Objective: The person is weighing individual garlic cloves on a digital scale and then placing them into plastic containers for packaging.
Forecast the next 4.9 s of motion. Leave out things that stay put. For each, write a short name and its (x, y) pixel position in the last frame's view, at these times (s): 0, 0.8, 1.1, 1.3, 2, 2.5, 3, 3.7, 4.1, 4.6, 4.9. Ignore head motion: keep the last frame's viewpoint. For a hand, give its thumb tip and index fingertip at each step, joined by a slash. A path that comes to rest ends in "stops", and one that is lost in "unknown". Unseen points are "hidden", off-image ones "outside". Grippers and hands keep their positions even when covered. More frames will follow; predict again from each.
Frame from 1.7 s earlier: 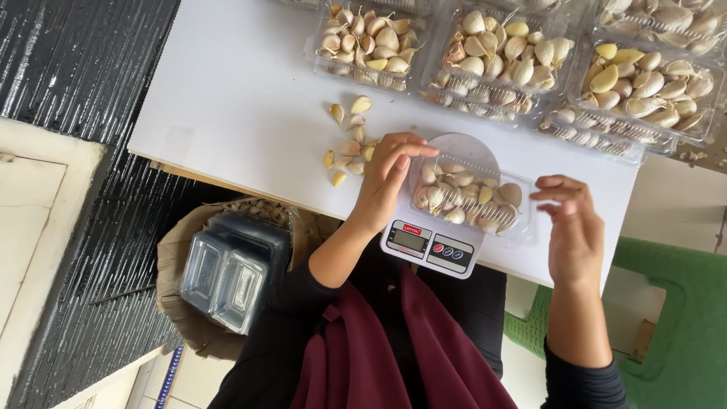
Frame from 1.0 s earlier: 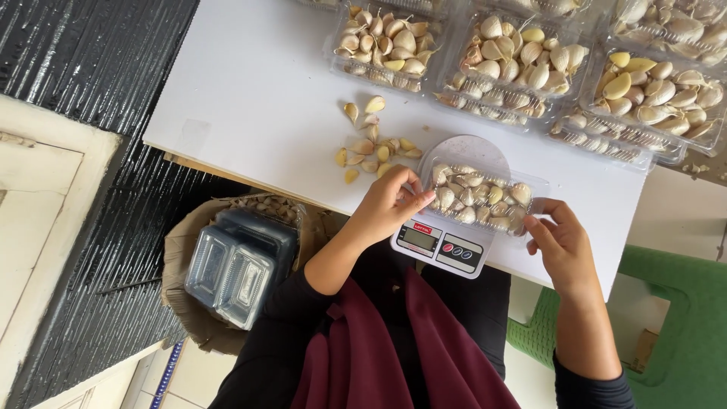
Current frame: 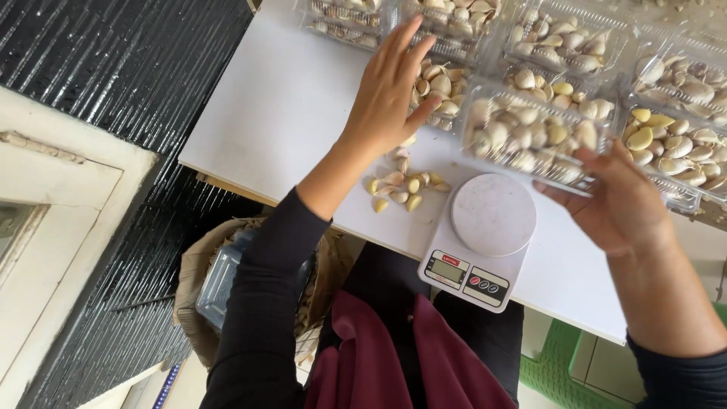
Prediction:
clear plastic container filled with garlic: (532, 136) (447, 50) (441, 41) (446, 40) (433, 62) (427, 61) (429, 60) (427, 66) stops
left hand: (442, 89)/(431, 37) (404, 95)/(405, 78) (415, 95)/(409, 85) (437, 117)/(447, 99) (424, 121)/(421, 93) (425, 121)/(415, 92) (426, 118)/(418, 89) (385, 95)/(364, 66) (389, 82)/(374, 53) (379, 110)/(360, 69) (364, 167)/(347, 130)
right hand: (578, 158)/(565, 131) (490, 53)/(499, 54) (476, 40)/(497, 37) (484, 36)/(504, 42) (467, 56)/(483, 49) (463, 57)/(478, 46) (457, 73)/(496, 63) (478, 96)/(484, 87) (475, 101)/(486, 90) (485, 137)/(479, 112) (453, 206)/(442, 182)

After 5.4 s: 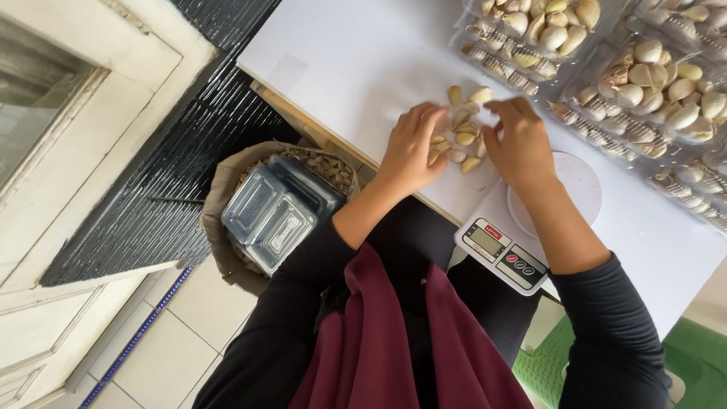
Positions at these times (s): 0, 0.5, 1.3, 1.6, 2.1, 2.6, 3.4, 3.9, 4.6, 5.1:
handful of garlic cloves: (462, 133) (431, 138) (462, 133) stops
left hand: (448, 153)/(450, 107) (426, 147)/(413, 106) (300, 240)/(296, 231) (295, 241)/(294, 232) (298, 237)/(294, 237) (290, 235)/(290, 233) stops
right hand: (490, 128)/(487, 108) (438, 140)/(425, 120) (318, 239)/(307, 218) (319, 239)/(306, 218) (315, 241)/(304, 220) (307, 241)/(297, 232) (302, 224)/(305, 224) (304, 224)/(302, 227) stops

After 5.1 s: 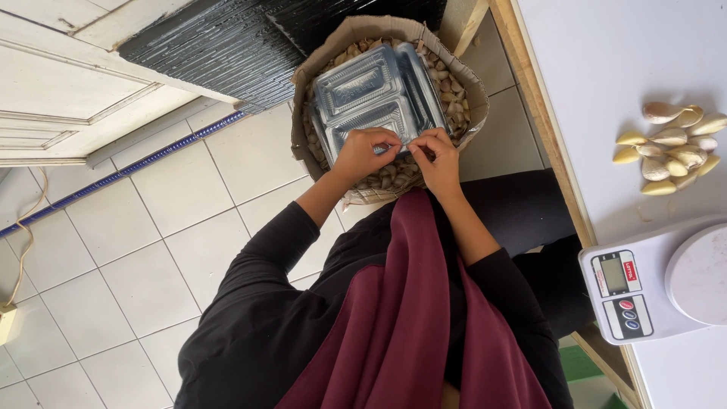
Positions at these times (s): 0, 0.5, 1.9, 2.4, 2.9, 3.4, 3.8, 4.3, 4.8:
clear plastic clamshell container: (363, 103) (365, 103) (363, 107) (365, 107) (394, 88) (700, 186) outside outside outside
left hand: (399, 149)/(400, 145) (402, 152)/(404, 145) (406, 144)/(406, 142) (392, 134)/(392, 135) (369, 132)/(374, 136) (631, 267)/(649, 273) outside outside outside
right hand: (413, 142)/(408, 146) (412, 143)/(410, 145) (414, 143)/(412, 146) (416, 143)/(409, 141) (421, 140)/(416, 131) (682, 229)/outside outside outside outside

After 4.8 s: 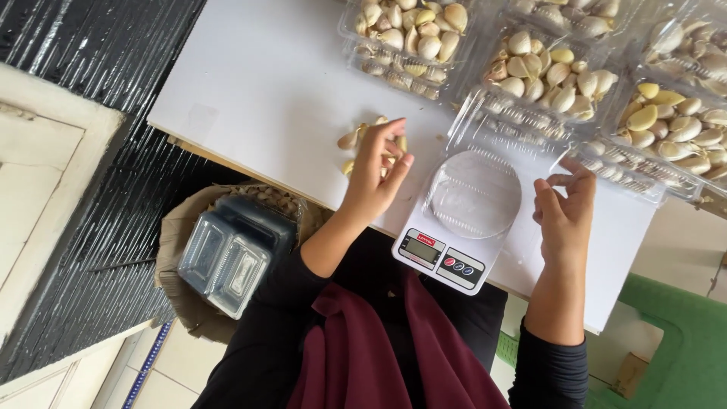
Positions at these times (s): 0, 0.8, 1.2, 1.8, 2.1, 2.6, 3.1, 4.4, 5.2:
handful of garlic cloves: (363, 142) (387, 153) (389, 141) (360, 114) (375, 121) (489, 197) (490, 200) (478, 213) (478, 214)
left hand: (411, 157)/(403, 121) (407, 171)/(388, 145) (389, 145)/(390, 132) (373, 107)/(375, 110) (391, 117)/(397, 122) (494, 214)/(484, 204) (493, 210)/(492, 208) (499, 178)/(501, 187) (515, 157)/(525, 171)
right hand: (545, 185)/(560, 164) (547, 170)/(574, 153) (546, 156)/(572, 144) (545, 161)/(572, 152) (544, 158)/(571, 151) stops

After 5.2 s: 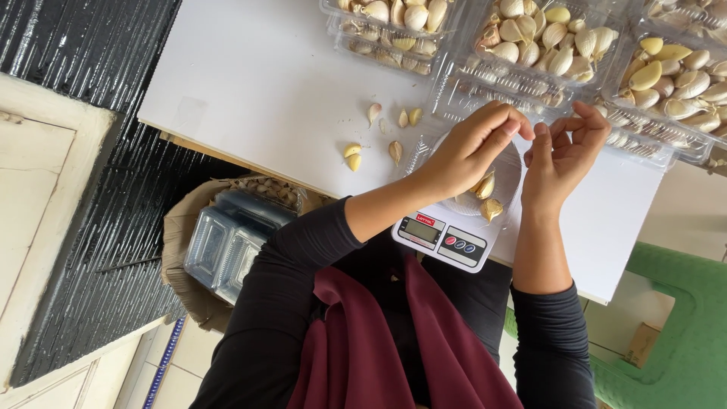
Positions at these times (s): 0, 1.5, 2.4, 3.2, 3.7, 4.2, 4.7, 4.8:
handful of garlic cloves: (479, 189) (474, 187) (474, 187) (485, 192) (459, 184) (459, 184) (488, 199) (492, 196)
left hand: (514, 125)/(526, 140) (437, 162)/(456, 156) (467, 154)/(466, 175) (468, 174)/(462, 193) (418, 147)/(408, 150) (392, 149)/(410, 143) (472, 184)/(491, 190) (479, 182)/(489, 182)

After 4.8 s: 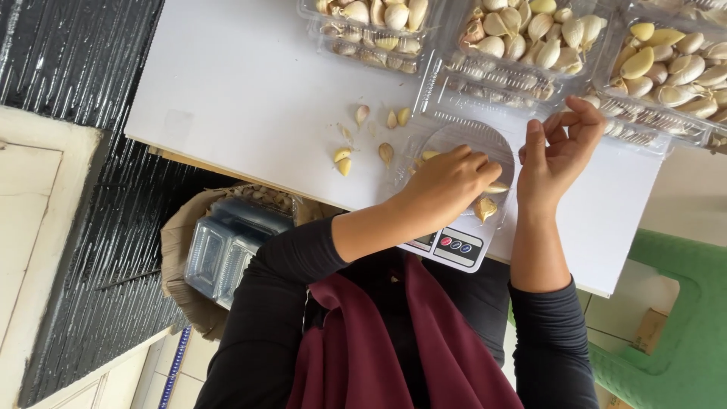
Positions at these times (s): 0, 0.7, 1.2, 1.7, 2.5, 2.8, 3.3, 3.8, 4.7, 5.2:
left hand: (473, 181)/(482, 181) (477, 185)/(490, 187) (486, 186)/(489, 185) (484, 222)/(500, 209) (472, 195)/(476, 176) (455, 178)/(464, 185) (474, 206)/(476, 204) (486, 210)/(494, 204) (482, 210)/(498, 210) (445, 192)/(450, 181)

